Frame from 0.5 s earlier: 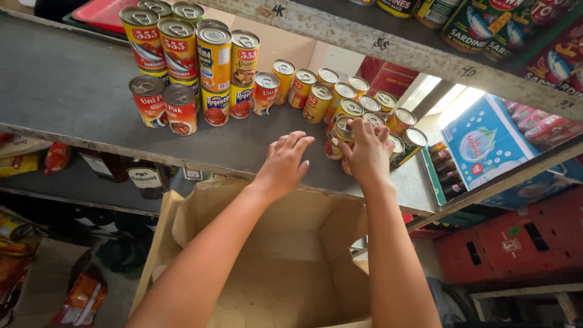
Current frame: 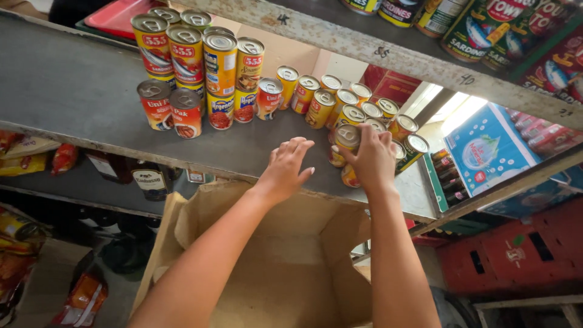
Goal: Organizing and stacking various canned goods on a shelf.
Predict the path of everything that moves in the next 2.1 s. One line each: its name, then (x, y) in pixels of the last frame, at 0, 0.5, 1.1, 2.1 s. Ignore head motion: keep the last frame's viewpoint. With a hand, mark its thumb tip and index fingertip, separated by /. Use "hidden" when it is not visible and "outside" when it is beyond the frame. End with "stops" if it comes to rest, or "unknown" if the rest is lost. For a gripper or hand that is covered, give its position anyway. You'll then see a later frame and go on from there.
yellow Argentina can with pull-tab lid: (343, 146) (303, 149) (295, 149) (302, 168)
yellow Argentina can with pull-tab lid: (353, 171) (320, 172) (323, 162) (324, 128)
left hand: (311, 170)/(310, 142) (307, 165)/(296, 124) (306, 153)/(292, 124) (315, 164)/(307, 140)
right hand: (338, 150)/(362, 128) (302, 159)/(311, 126) (316, 187)/(312, 170) (313, 150)/(320, 133)

